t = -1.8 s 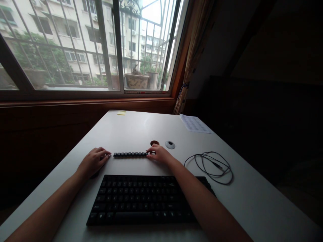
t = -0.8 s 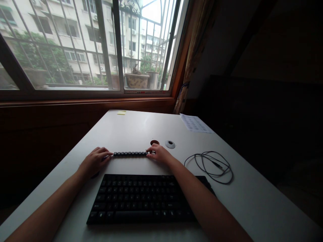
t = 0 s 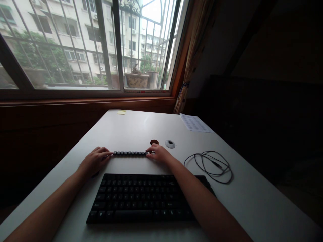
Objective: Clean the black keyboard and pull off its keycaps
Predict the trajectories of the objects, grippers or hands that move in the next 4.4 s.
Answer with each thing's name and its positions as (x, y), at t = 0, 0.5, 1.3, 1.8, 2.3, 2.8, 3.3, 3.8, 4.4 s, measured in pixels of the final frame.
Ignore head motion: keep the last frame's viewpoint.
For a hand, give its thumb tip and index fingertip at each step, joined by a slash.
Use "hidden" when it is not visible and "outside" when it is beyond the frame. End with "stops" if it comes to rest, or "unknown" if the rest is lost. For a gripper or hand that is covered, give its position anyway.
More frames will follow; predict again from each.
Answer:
wire keycap puller with black handle: hidden hidden (161, 139) (174, 151) (181, 177) (182, 176) (172, 174) (169, 173) (169, 170)
left hand: (112, 156)/(114, 155) (111, 157)/(114, 155) (109, 154)/(111, 153) (100, 146)/(104, 148) (100, 147)/(103, 148) (137, 181)/(139, 181) (140, 184)/(142, 184) stops
right hand: (148, 156)/(146, 152) (148, 157)/(146, 152) (158, 137)/(158, 144) (173, 142)/(171, 152) (173, 170)/(177, 179) (179, 168)/(178, 176) (163, 175)/(164, 177) (164, 173)/(168, 180) (164, 172)/(170, 181)

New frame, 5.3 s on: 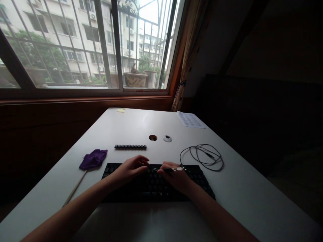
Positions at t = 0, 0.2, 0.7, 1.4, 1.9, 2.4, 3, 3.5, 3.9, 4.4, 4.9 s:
wire keycap puller with black handle: (169, 170) (169, 171) (168, 174) (162, 176) (174, 176) (166, 179) hidden hidden hidden hidden (162, 138)
black keycap: (155, 169) (155, 171) (153, 173) (148, 168) (147, 163) (152, 166) (157, 148) (150, 148) stops
left hand: (148, 168)/(150, 161) (151, 173)/(154, 162) (152, 176)/(155, 166) (149, 170)/(144, 161) (147, 163)/(138, 160) (147, 167)/(139, 165) (150, 168)/(150, 167) stops
right hand: (159, 171)/(163, 176) (158, 173)/(162, 177) (157, 177)/(160, 178) (162, 179)/(155, 173) (171, 174)/(166, 173) (156, 174)/(154, 167) (160, 151)/(159, 148) (151, 149)/(151, 147) (149, 150)/(149, 146) (149, 149)/(148, 146) (157, 136)/(157, 143)

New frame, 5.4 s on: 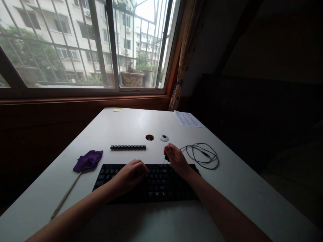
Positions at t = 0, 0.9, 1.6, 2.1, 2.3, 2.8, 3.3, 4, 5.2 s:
wire keycap puller with black handle: (167, 157) (166, 157) (166, 158) (167, 158) (168, 156) (172, 153) stops
right hand: (166, 148)/(166, 155) (164, 154)/(163, 159) (163, 155)/(162, 160) (165, 154)/(163, 160) (167, 153)/(165, 159) (175, 148)/(169, 154) (178, 146)/(171, 152) stops

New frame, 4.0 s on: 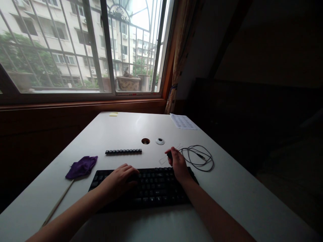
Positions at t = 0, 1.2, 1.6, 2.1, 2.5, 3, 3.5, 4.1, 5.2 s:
wire keycap puller with black handle: (170, 155) (168, 156) (167, 156) (166, 158) (165, 158) (161, 160) (158, 162) (161, 161) (161, 163)
right hand: (173, 148)/(166, 154) (171, 149)/(165, 155) (170, 150)/(164, 155) (169, 151)/(163, 156) (167, 152)/(162, 158) (160, 156)/(158, 163) (154, 164)/(158, 169) (157, 161)/(158, 166) (155, 162)/(161, 170)

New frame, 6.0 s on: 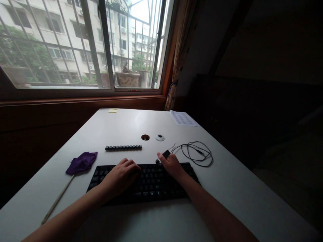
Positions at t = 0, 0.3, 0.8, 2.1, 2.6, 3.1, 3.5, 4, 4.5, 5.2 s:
wire keycap puller with black handle: (166, 155) (166, 157) (158, 164) (152, 167) (151, 168) (151, 170) (151, 170) (153, 167) (157, 168) (153, 177)
black keycap: (157, 161) (156, 164) (144, 170) (136, 165) (135, 164) (135, 164) (134, 162) (133, 160) (137, 165) (139, 169)
left hand: (137, 174)/(141, 172) (137, 173)/(141, 171) (140, 171)/(142, 169) (137, 168)/(136, 160) (136, 166)/(133, 159) (134, 164)/(135, 160) (134, 164)/(133, 158) (131, 160)/(128, 153) (136, 164)/(136, 165) (139, 169)/(138, 171)
right hand: (158, 154)/(166, 164) (157, 156)/(163, 167) (147, 166)/(153, 176) (150, 167)/(145, 166) (149, 171)/(145, 166) (148, 174)/(144, 168) (148, 175)/(143, 169) (152, 167)/(148, 166) (154, 166)/(149, 168) (144, 177)/(142, 170)

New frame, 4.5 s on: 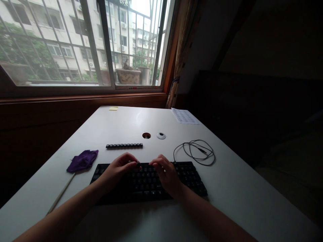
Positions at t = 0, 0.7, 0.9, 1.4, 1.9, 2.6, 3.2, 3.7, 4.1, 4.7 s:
wire keycap puller with black handle: (158, 167) (154, 176) (155, 176) hidden hidden hidden hidden hidden (166, 139) (193, 157)
black keycap: (138, 164) (140, 168) (141, 170) (153, 153) (148, 144) (145, 145) stops
left hand: (137, 163)/(137, 164) (140, 168)/(139, 170) (141, 169)/(140, 170) (142, 170)/(143, 172) (142, 178)/(147, 173) (141, 178)/(147, 174) (141, 179)/(147, 175) (141, 178)/(147, 175) stops
right hand: (155, 165)/(151, 166) (145, 176)/(143, 169) (145, 177)/(143, 170) (156, 157)/(155, 152) (150, 146)/(149, 144) (147, 146)/(145, 144) (146, 146)/(144, 144) (145, 145)/(145, 141) (166, 133)/(161, 138) (194, 148)/(190, 156)

